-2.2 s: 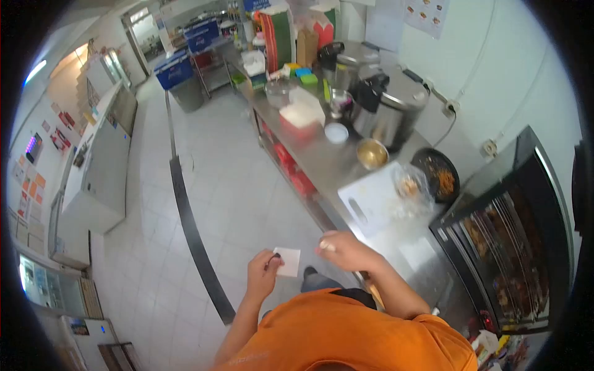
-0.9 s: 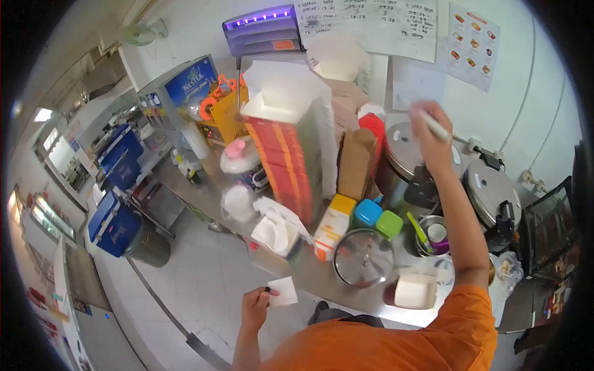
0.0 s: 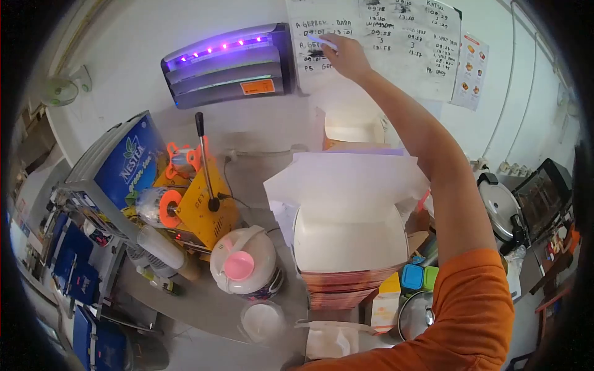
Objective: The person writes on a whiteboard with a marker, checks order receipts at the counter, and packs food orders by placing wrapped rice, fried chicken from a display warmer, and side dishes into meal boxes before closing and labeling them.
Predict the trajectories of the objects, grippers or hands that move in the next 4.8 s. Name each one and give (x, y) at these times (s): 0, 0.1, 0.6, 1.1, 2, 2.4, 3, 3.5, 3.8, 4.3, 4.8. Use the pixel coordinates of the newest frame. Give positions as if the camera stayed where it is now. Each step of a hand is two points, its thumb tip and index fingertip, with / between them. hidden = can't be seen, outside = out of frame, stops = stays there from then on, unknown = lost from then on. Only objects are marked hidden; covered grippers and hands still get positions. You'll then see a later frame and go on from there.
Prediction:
white marker: (344, 52) (324, 44) (328, 41) (364, 42) (337, 54) (350, 48) (345, 47) (335, 45) (333, 46) (337, 44) (344, 44)
black marker cap: hidden hidden hidden hidden hidden hidden (270, 46) (286, 42) hidden hidden hidden
white folded tissue: hidden hidden hidden hidden hidden (185, 304) (277, 54) (292, 52) stops

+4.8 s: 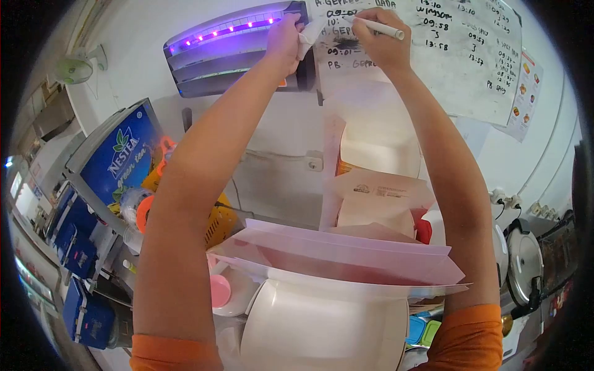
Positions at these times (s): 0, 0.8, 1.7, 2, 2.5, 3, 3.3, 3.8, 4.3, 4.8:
white marker: (379, 28) (380, 27) (399, 30) (403, 31) (404, 32) (413, 35) (417, 37) (437, 42) hidden hidden
white folded tissue: (309, 37) (309, 37) (309, 36) (308, 36) (309, 37) (307, 39) (308, 38) (309, 38) outside hidden
right hand: (355, 21)/(358, 16) (361, 24)/(364, 19) (379, 25)/(383, 21) (381, 26)/(384, 22) (384, 25)/(387, 22) (393, 27)/(396, 25) (398, 28)/(401, 27) (415, 30)/(416, 30) unknown

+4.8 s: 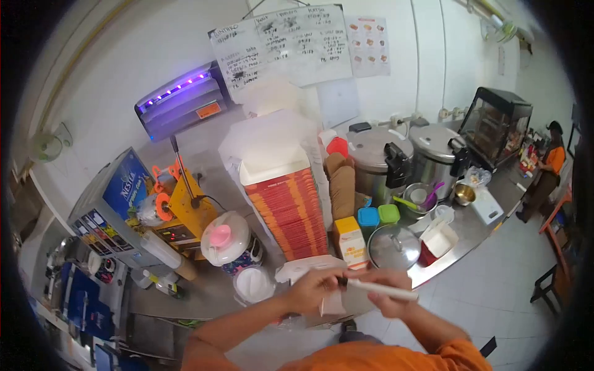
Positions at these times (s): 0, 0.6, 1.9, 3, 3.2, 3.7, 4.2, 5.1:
white marker: (382, 289) (470, 359) hidden (573, 208) (573, 205) hidden hidden hidden
black marker cap: (342, 280) (438, 349) hidden (575, 211) (576, 206) hidden hidden hidden
white folded tissue: (332, 301) (425, 366) (559, 271) (572, 207) (572, 203) hidden hidden hidden
left hand: (340, 282)/(350, 275) (445, 351)/(442, 354) unknown
right hand: (371, 291)/(359, 278) (471, 363)/(471, 357) unknown

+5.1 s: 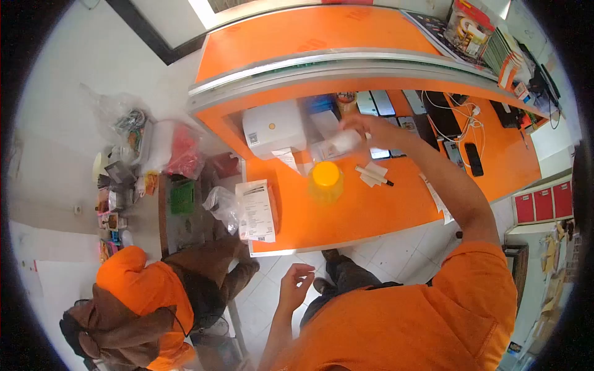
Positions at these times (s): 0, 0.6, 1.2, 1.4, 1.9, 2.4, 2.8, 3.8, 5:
printed order receipt: (343, 142) (318, 134) (350, 152) (359, 154) (379, 150) (382, 167) (371, 307) (391, 264) (417, 265)
printed order receipt: (324, 123) (327, 124) (330, 125) (333, 123) (345, 128) (379, 151) (371, 270) (407, 199) (440, 219)
left hand: (313, 276)/(310, 270) (314, 299)/(312, 294) (300, 308)/(298, 304) (304, 305)/(302, 301) (300, 311)/(299, 307) (309, 311)/(305, 304) (372, 278)/(374, 269) (417, 223)/(418, 212) (442, 217)/(432, 198)
right hand: (354, 153)/(341, 131) (326, 145)/(322, 133) (356, 152)/(347, 146) (373, 155)/(372, 152) (387, 145)/(390, 145) (396, 179)/(399, 174) (383, 293)/(381, 285) (395, 263)/(392, 259) (422, 261)/(420, 262)

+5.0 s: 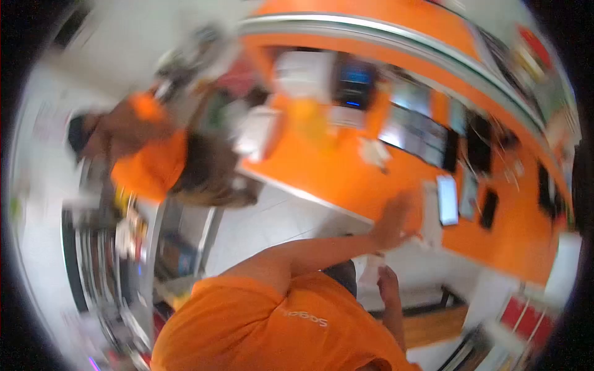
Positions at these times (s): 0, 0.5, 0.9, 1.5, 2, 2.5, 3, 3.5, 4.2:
printed order receipt: (372, 270) (229, 277) (154, 299) (88, 292) (74, 282) (75, 286) (74, 291) stops
left hand: (413, 229)/(412, 201) (220, 284)/(223, 275) (154, 310)/(149, 307) (95, 298)/(93, 301) (80, 286)/(80, 287) (81, 287)/(81, 288) (104, 306)/(102, 303) (157, 350)/(159, 350) outside
right hand: (379, 270)/(378, 270) (227, 281)/(219, 263) (153, 300)/(147, 296) (81, 289)/(77, 287) (68, 281)/(67, 283) (72, 288)/(69, 289) (75, 290)/(69, 290) (127, 331)/(125, 327) outside

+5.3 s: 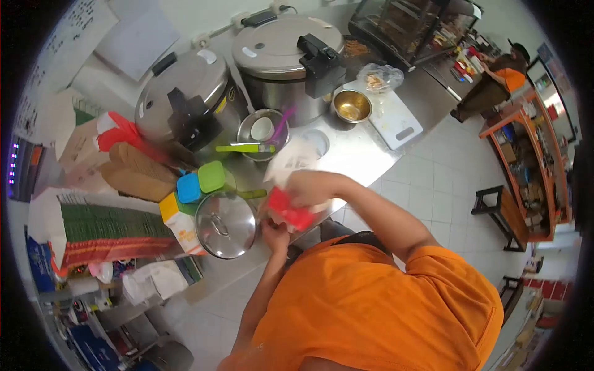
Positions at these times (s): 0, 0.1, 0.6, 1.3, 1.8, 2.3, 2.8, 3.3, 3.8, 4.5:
red and white meal box: (293, 190) (322, 180) (357, 158) (357, 165) (357, 165) (357, 165) (358, 157) (367, 156) (387, 152) (472, 148)
red and white meal box: (281, 221) (290, 206) (298, 194) stops
steel rice warmer lid with black handle: (182, 95) (182, 95) (180, 90) (153, 47) (180, 83) (180, 91) stops
paper-wrapped rice portion: hidden hidden hidden (196, 94) (272, 109) (371, 164) (351, 171) (359, 164) (375, 153) (462, 145)
left hand: (285, 219)/(273, 216) (287, 223)/(275, 220) (181, 107)/(154, 102) (132, 8)/(101, 19) (176, 77)/(132, 69) (199, 108)/(165, 100) (354, 177)/(348, 184) (353, 69)/(325, 57) (323, 37)/(304, 29) (374, 111)/(364, 113)
right hand: (297, 204)/(300, 202) (329, 194)/(332, 190) (332, 157)/(341, 156) (201, 105)/(201, 101) (284, 99)/(257, 96) (365, 172)/(366, 158) (350, 173)/(347, 163) (378, 142)/(380, 139) (408, 147)/(409, 148) (479, 160)/(479, 164)

